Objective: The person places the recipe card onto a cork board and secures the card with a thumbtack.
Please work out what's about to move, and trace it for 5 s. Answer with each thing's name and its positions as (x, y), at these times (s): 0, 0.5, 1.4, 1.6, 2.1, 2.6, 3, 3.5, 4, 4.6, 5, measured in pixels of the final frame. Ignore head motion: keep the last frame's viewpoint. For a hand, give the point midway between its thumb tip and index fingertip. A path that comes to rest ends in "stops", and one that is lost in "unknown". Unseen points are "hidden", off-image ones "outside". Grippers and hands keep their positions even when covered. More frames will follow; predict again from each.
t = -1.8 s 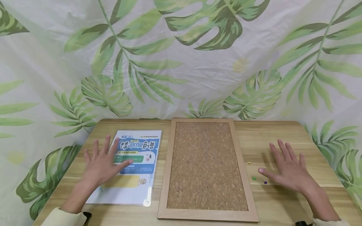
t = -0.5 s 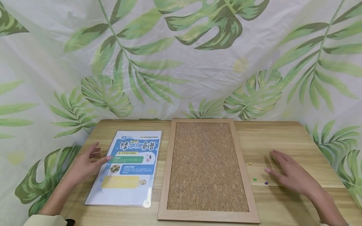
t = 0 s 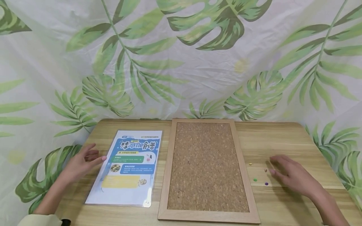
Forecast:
reddish thumbtack: (265, 170) (265, 170) (265, 170) (265, 170) (265, 170) (265, 170) (263, 170) (260, 169) (255, 165) (247, 162) (243, 160)
left hand: (95, 150) (94, 152) (100, 160) (100, 160) (100, 158) (101, 156) (103, 156) (102, 158) (101, 158) (98, 157) (93, 154)
right hand: (261, 164) (260, 167) (257, 170) (256, 171) (257, 171) (255, 171) (255, 171) (251, 169) (247, 164) (240, 161) (235, 160)

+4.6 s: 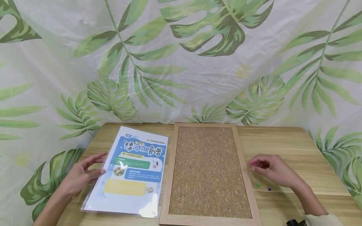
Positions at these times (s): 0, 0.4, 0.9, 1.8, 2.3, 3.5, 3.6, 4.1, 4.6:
laminated recipe card: (133, 169) (129, 165) (136, 160) (165, 159) (179, 161) (204, 167) (205, 168) (207, 169) (207, 171)
reddish thumbtack: (249, 166) (245, 164) (241, 162) (237, 160) (234, 159) (230, 158) (229, 157) (224, 155) (212, 147)
left hand: (101, 160) (96, 157) (103, 153) (133, 150) (147, 152) (171, 157) (173, 158) (174, 161) (174, 162)
right hand: (242, 166) (237, 164) (234, 162) (230, 160) (226, 159) (222, 158) (221, 157) (217, 156) (205, 147)

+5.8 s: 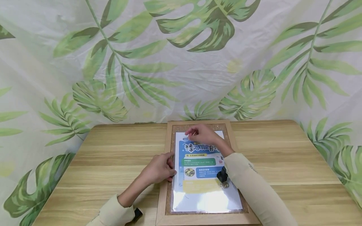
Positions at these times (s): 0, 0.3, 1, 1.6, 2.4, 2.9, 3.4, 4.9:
reddish thumbtack: (187, 136) (183, 136) (179, 136) (178, 133) stops
right hand: (181, 136) (177, 137) (173, 137) (172, 134) (170, 132) (169, 131) (170, 131) (173, 129)

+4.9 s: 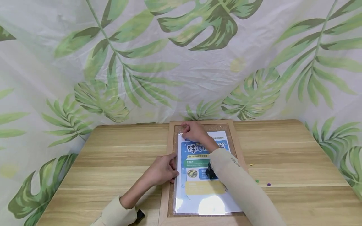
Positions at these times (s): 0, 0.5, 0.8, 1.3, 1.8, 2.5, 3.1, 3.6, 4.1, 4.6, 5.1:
right hand: (175, 130) (183, 132) (188, 135) (194, 138) (200, 140) (208, 145) (213, 149) (219, 153) (230, 156) (240, 160) (242, 162)

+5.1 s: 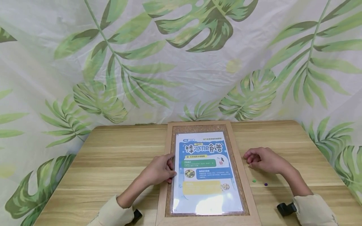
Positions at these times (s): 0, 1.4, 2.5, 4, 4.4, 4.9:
right hand: (239, 162) (242, 164) (240, 170) (238, 169) (239, 168) (238, 164)

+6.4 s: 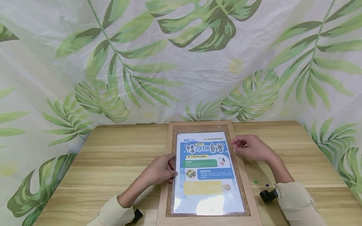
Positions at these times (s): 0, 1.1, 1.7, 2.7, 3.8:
gold thumbtack: (233, 147) (225, 135) (224, 134) stops
right hand: (225, 147) (218, 136) (217, 134) (215, 131) (215, 131)

